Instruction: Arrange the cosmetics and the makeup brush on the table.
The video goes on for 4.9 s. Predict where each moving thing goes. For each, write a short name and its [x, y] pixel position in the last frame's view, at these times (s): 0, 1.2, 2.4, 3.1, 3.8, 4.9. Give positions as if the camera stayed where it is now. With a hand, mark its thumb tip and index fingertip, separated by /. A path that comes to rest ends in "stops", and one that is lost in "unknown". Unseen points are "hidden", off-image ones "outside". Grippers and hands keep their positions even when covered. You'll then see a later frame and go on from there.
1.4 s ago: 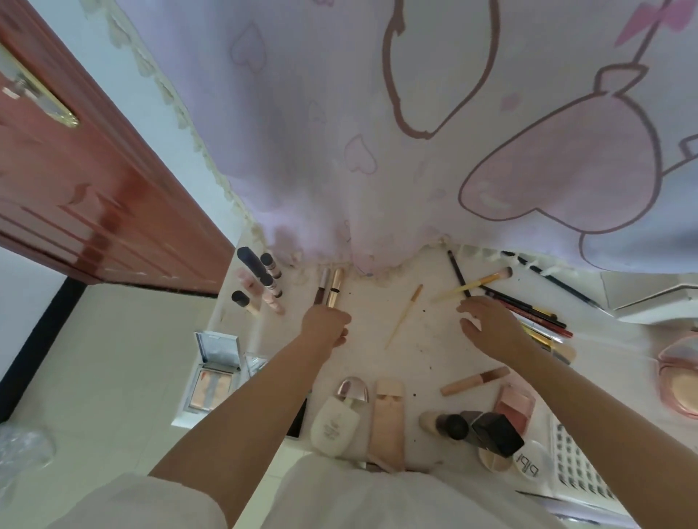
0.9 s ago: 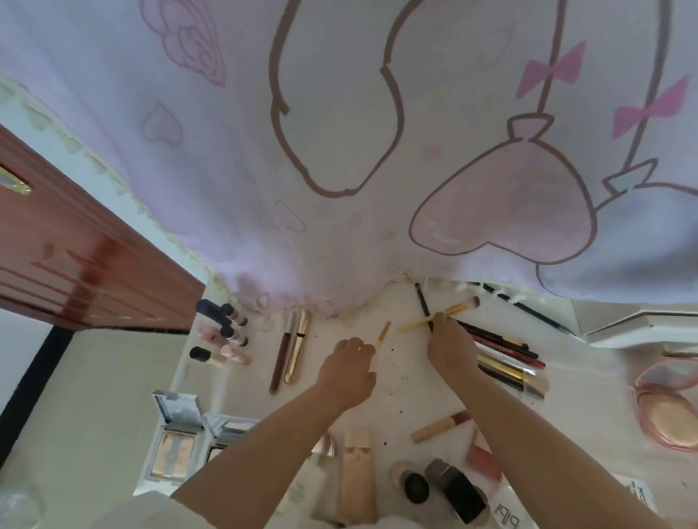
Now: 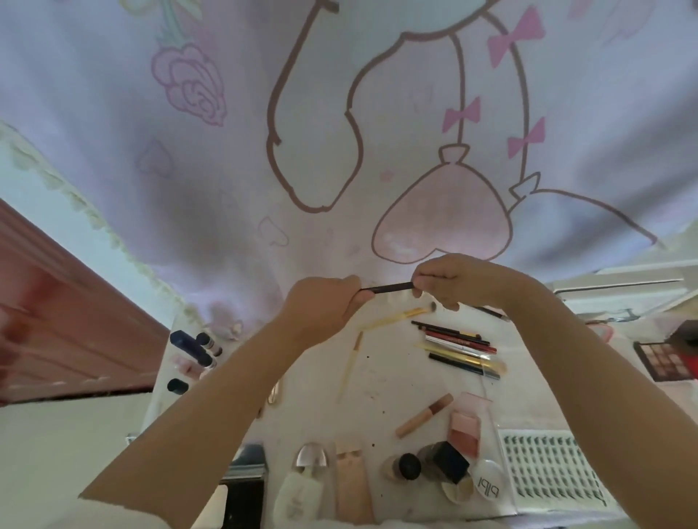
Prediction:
thin black eyeliner pencil: [387, 288] [334, 314] [292, 358] [289, 375] stops
thin yellow detail brush: [350, 365] [350, 365] [350, 365] [354, 352] [305, 357] [332, 383]
yellow eyeshadow brush with brown bristles: [397, 317] [397, 317] [397, 317] [397, 311] [350, 337] [367, 385]
peach lip gloss tube with brown cap: [423, 416] [423, 416] [423, 416] [423, 416] [423, 416] [413, 356]
left hand: [369, 288]/[350, 296] [308, 318]/[292, 331] [292, 389]/[285, 393] [338, 377]/[340, 373] [307, 375]/[298, 384] [405, 373]/[398, 367]
right hand: [410, 276]/[414, 297] [367, 297]/[363, 307] [356, 337]/[348, 332] [407, 334]/[397, 317] [365, 359]/[356, 365] [422, 346]/[416, 352]

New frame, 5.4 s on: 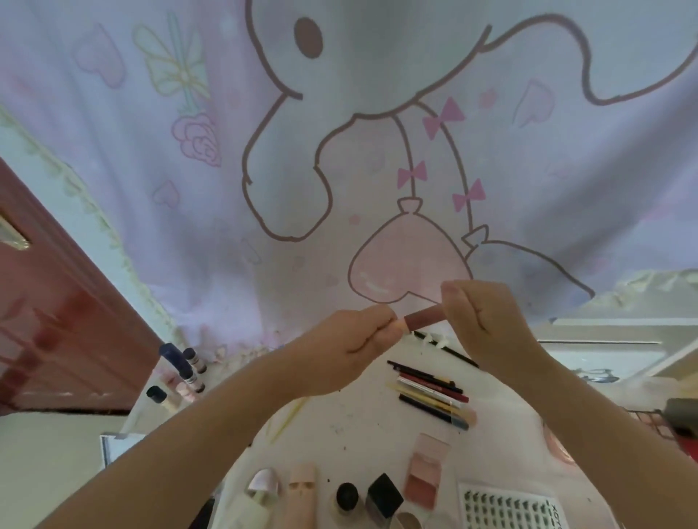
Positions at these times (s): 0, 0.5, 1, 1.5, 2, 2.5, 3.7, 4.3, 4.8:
peach lip gloss tube with brown cap: [408, 323] [400, 297] [391, 294] [392, 298] [312, 376] [313, 392] [302, 384] [310, 385] [310, 385]
left hand: [405, 324]/[388, 349] [393, 295]/[378, 314] [384, 297]/[373, 303] [379, 305]/[363, 306] [305, 375]/[300, 388] [305, 400]/[303, 401] [304, 397]/[299, 389] [350, 387]/[351, 379] [360, 387]/[360, 373]
right hand: [429, 276]/[447, 338] [424, 284]/[424, 295] [410, 294]/[406, 264] [408, 289]/[406, 292] [371, 381]/[371, 367] [363, 431]/[354, 387] [438, 387]/[438, 385] [440, 387]/[443, 384] [433, 390]/[430, 385]

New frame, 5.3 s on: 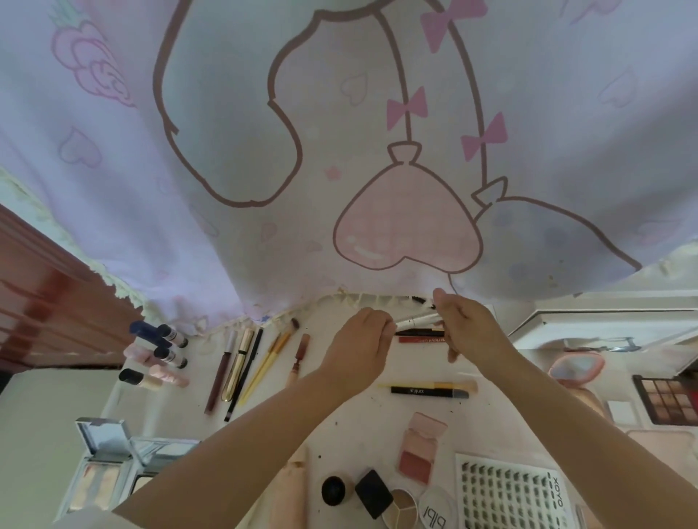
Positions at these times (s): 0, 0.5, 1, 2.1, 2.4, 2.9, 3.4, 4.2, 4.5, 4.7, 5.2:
silver-white makeup pen: [416, 321] [436, 313] [424, 304] [389, 306] [323, 335] [295, 362] [307, 356] [285, 360] stops
red eyeliner pen: [425, 340] [425, 340] [425, 340] [425, 340] [425, 340] [425, 340] [426, 337] [401, 331] [388, 361] [367, 341] [340, 340]
left hand: [390, 316]/[390, 321] [423, 323]/[412, 341] [404, 301]/[381, 327] [363, 312]/[355, 331] [316, 345]/[310, 364] [298, 372]/[286, 381] [310, 360]/[298, 363] [375, 361]/[363, 321] [375, 355]/[359, 349] [351, 337]/[327, 336] [340, 341]/[313, 341]
right hand: [429, 288]/[434, 324] [446, 278]/[484, 311] [437, 279]/[446, 305] [398, 300]/[386, 280] [369, 337]/[369, 314] [367, 405]/[357, 367] [438, 331]/[434, 328] [433, 339]/[429, 336] [399, 356]/[406, 358] [397, 339]/[404, 339] [397, 344]/[393, 337]

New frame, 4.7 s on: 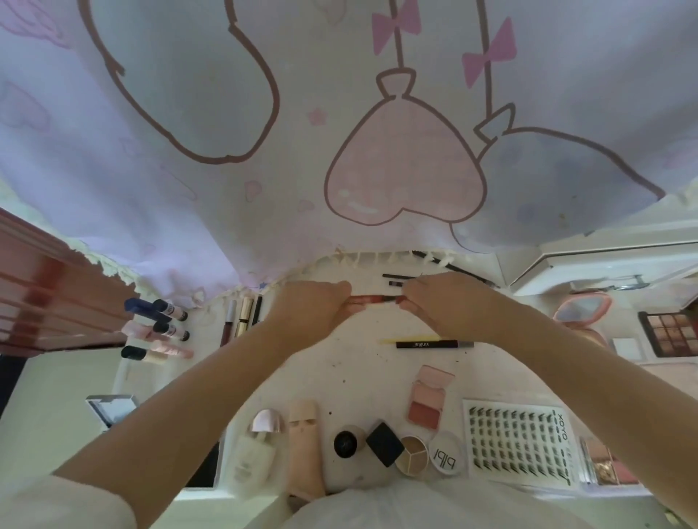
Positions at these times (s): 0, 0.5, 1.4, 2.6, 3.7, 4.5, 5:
red eyeliner pen: [369, 299] [340, 301] [314, 331] [298, 326] stops
slim black makeup pen: [397, 284] [397, 284] [397, 284] [411, 292] [368, 289] [360, 313] [316, 337]
left hand: [352, 296]/[327, 297] [340, 301]/[313, 303] [302, 340]/[301, 342] [343, 323]/[334, 294] [345, 286]/[332, 297] [337, 325]/[330, 330] [311, 362]/[309, 362]
right hand: [399, 294]/[406, 294] [399, 299]/[395, 292] [330, 309]/[322, 307] [447, 296]/[444, 294] [455, 281]/[445, 287] [388, 299]/[375, 300] [343, 312]/[327, 312]

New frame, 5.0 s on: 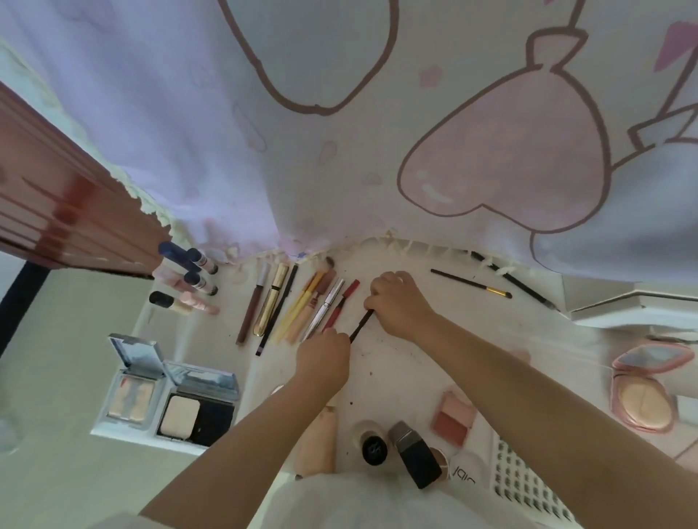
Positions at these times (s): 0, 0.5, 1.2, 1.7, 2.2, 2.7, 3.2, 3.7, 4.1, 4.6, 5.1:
slim black makeup pen: [359, 328] [349, 318] stops
black eyebrow pen with white lettering: [461, 354] [461, 354] [468, 356] [435, 341] [362, 313] [400, 329] [391, 339] [355, 327] [356, 328] [361, 323] [361, 323]
long black wooden eyebrow pencil: [516, 281] [516, 281] [516, 281] [516, 281] [516, 281] [516, 281] [516, 281] [516, 281] [516, 281] [516, 284] [504, 313]
left hand: [340, 347]/[337, 346] [329, 337]/[328, 335] [382, 337]/[373, 331] [417, 342]/[411, 317] [354, 315]/[335, 322] [376, 327]/[354, 340] [369, 345]/[358, 349] [336, 342]/[330, 340] [342, 342]/[334, 339] [385, 355]/[404, 344] [438, 355]/[447, 312]
right hand: [383, 302]/[364, 298] [411, 309]/[402, 306] [484, 349]/[480, 350] [449, 339]/[442, 338] [524, 320]/[546, 341] [463, 322]/[462, 330] [411, 326]/[407, 328] [380, 313]/[370, 310] [439, 295]/[434, 289] [544, 300]/[539, 298] [537, 327]/[539, 337]

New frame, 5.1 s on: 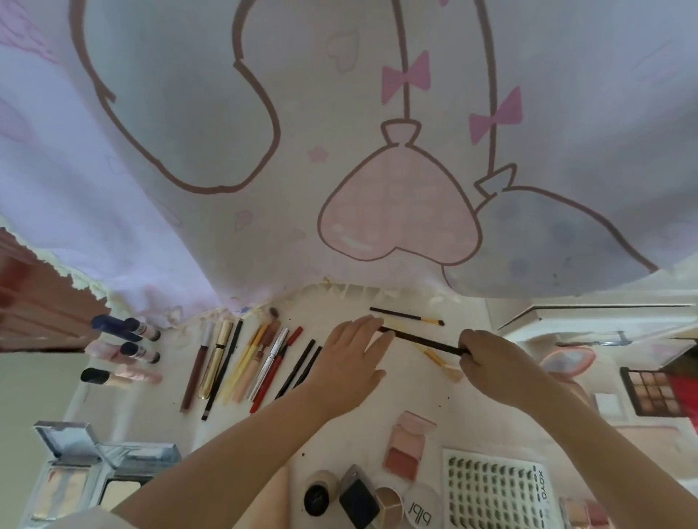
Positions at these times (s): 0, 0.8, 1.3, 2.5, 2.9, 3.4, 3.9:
long black wooden eyebrow pencil: [425, 342] [302, 353] [326, 364] stops
black makeup brush with gold ferrule: [407, 315] [407, 315] [407, 315] [407, 315] [407, 315] [407, 315] [364, 374]
yellow brush with fluffy beige bristles: [434, 357] [434, 357] [434, 357] hidden [392, 331] [397, 326] [375, 356]
left hand: [378, 391]/[381, 348] [279, 356]/[265, 373] [298, 370]/[281, 386] [319, 379]/[307, 379] [322, 375]/[315, 368] [294, 401]/[289, 401] [293, 389]/[289, 389]
right hand: [459, 351]/[462, 360] [414, 333]/[417, 355] [368, 364]/[360, 366] [378, 322]/[368, 310] [408, 328]/[401, 321] [390, 333]/[379, 328] [372, 355]/[365, 361]

